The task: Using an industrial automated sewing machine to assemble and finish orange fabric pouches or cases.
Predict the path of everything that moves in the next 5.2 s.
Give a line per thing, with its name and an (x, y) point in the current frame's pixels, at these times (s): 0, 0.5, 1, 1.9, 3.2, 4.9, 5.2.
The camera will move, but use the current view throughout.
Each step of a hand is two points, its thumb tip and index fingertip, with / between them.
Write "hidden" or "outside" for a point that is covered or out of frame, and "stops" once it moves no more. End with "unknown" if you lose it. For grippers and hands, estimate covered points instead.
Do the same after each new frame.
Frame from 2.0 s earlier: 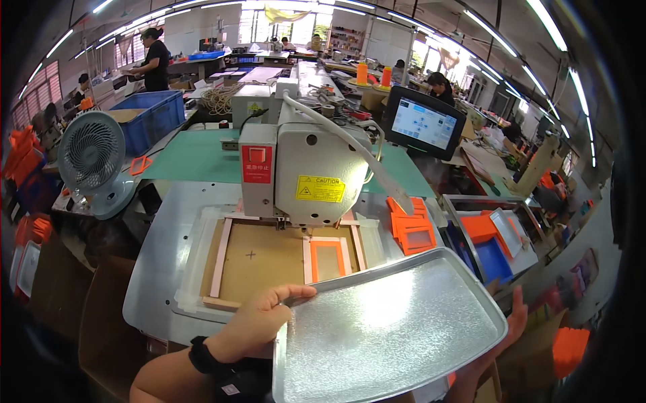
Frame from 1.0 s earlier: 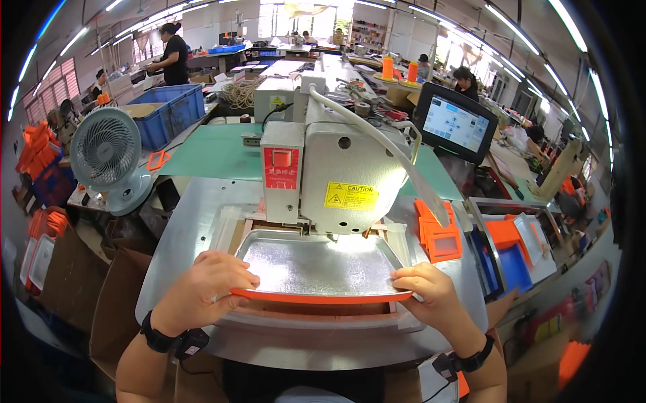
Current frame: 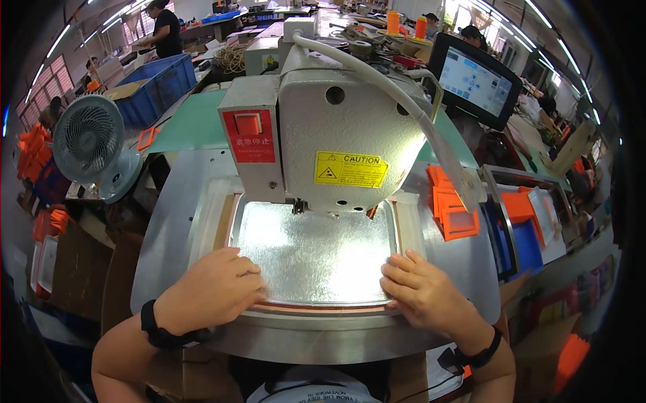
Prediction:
orange case shell with silver lining: (315, 254) (315, 253) (325, 247) (328, 247) (308, 251) (303, 230) (315, 234)
left hand: (253, 304)/(265, 287) (295, 282)/(315, 233) (298, 302)/(323, 251) (295, 304)/(315, 249) (307, 294)/(338, 260) (283, 234)/(292, 207) (296, 239)/(298, 205)
right hand: (391, 304)/(389, 282) (386, 308)/(386, 282) (390, 302)/(385, 289) (388, 275)/(393, 260) (392, 287)/(391, 228) (361, 217)/(355, 193) (380, 198)/(371, 181)

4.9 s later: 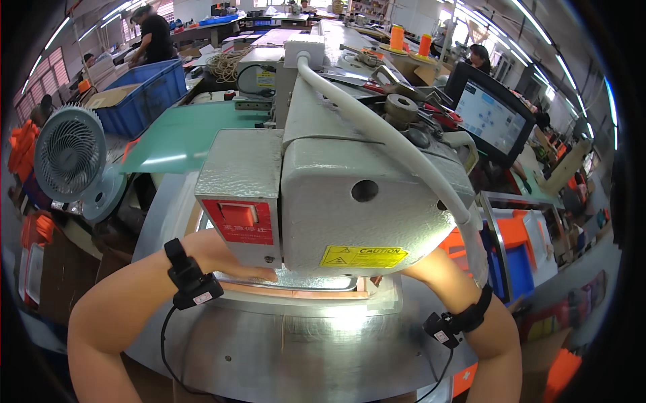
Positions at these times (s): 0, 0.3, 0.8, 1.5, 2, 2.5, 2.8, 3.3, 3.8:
orange case shell with silver lining: (298, 277) (310, 280) (318, 277) (308, 294) (288, 291) (256, 310) (190, 295) (172, 290) (174, 267)
left hand: (277, 280)/(286, 249) (290, 283)/(291, 243) (305, 283)/(304, 243) (284, 314)/(289, 253) (205, 273)/(204, 231) (242, 399)/(191, 324) (161, 341)/(156, 318) (145, 350)/(143, 315) (151, 322)/(156, 298)
right hand: (361, 269)/(354, 238) (382, 249)/(372, 227) (386, 268)/(387, 231) (385, 307)/(398, 269) (372, 297)/(381, 287) (341, 294)/(336, 272) (322, 314)/(307, 293) (372, 299)/(374, 300) (329, 308)/(315, 286)

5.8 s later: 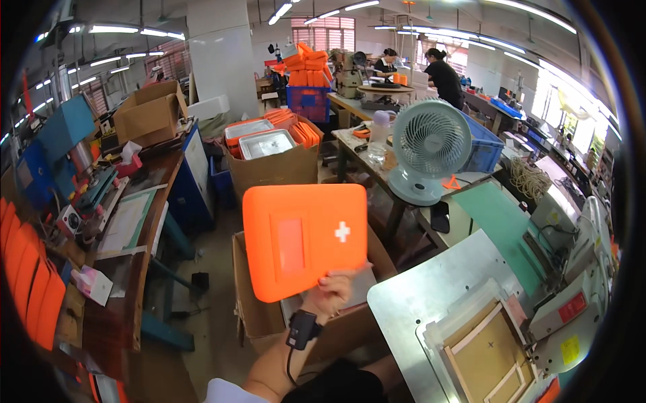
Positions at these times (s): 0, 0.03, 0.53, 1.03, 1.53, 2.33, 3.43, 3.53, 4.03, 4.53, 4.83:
orange case shell with silver lining: (305, 240) (301, 240) (330, 262) hidden hidden hidden hidden hidden hidden hidden hidden
left hand: (331, 260)/(364, 262) (325, 259)/(357, 260) (313, 255)/(283, 239) (401, 261)/(407, 238) (453, 398)/(485, 378) (473, 380)/(502, 362) (478, 390)/(504, 373) (479, 390)/(505, 373) (476, 389)/(506, 374) (472, 384)/(488, 396) (475, 390)/(485, 401)

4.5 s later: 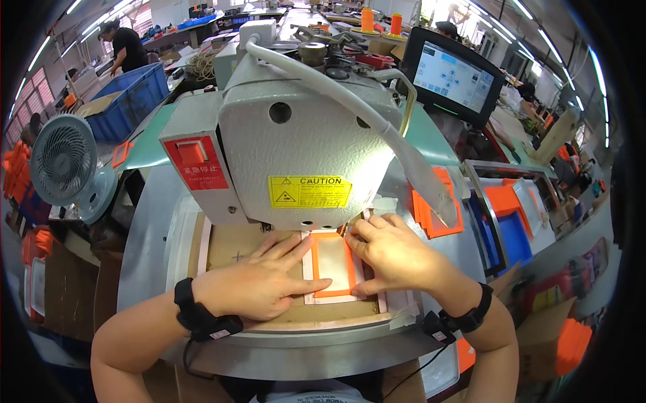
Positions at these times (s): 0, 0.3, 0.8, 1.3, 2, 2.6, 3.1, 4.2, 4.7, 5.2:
orange case shell with silver lining: (439, 371) (439, 371) (439, 371) (439, 371) (439, 371) (440, 360) (444, 363) (507, 349) (514, 350) outside
left hand: (289, 293)/(326, 281) (295, 299)/(328, 290) (293, 298)/(312, 286) (270, 290)/(304, 279) (255, 303)/(294, 275) (233, 309)/(265, 278) (238, 311)/(271, 280) (226, 311)/(257, 279) outside/(408, 381) (264, 353)/(277, 292)
right hand: (358, 287)/(351, 237) (355, 292)/(352, 240) (476, 277)/(473, 250) (443, 372)/(451, 369) (437, 364)/(440, 360) (449, 343)/(452, 343) (453, 348)/(454, 347) (511, 344)/(508, 344) (503, 316)/(497, 307) (456, 376)/(494, 322)

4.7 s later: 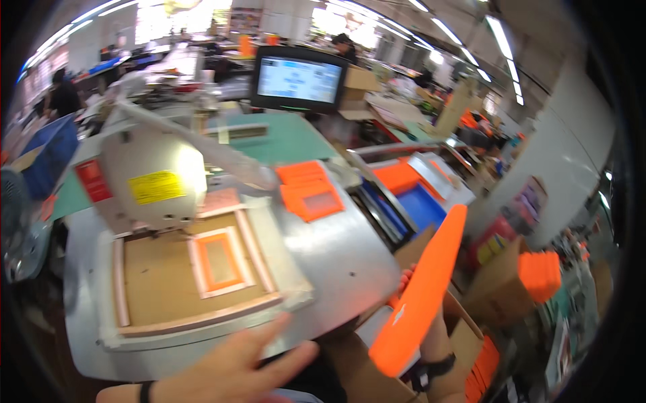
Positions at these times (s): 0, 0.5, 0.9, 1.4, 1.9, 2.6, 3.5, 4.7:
orange case shell with silver lining: (422, 292) (253, 328) (161, 276) (158, 265) (183, 276) (185, 276) (189, 273) (192, 278)
left hand: (276, 401)/(308, 347) (175, 346)/(174, 293) (33, 288)/(91, 254) (66, 287)/(91, 292) (141, 339)/(135, 333) (145, 336)/(144, 330) (173, 318)/(177, 261) (191, 322)/(193, 278)
right hand: (423, 273)/(412, 267) (364, 334)/(382, 272) (279, 262)/(279, 241) (263, 250)/(261, 233) (278, 300)/(265, 287) (274, 304)/(259, 289) (267, 310)/(260, 293) (252, 278)/(247, 243)

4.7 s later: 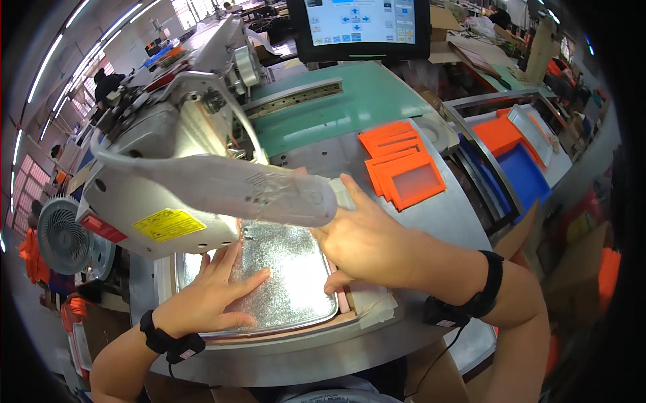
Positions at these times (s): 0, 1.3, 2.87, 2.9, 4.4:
orange case shell with silver lining: (262, 277) (254, 278) (236, 266) (236, 266) (260, 253)
left hand: (257, 327)/(263, 276) (265, 320)/(279, 273) (223, 291)/(233, 247) (221, 288)/(231, 245) (260, 281)/(255, 230)
right hand: (330, 281)/(326, 236) (350, 293)/(323, 222) (300, 260)/(290, 212) (299, 255)/(289, 208) (333, 239)/(316, 190)

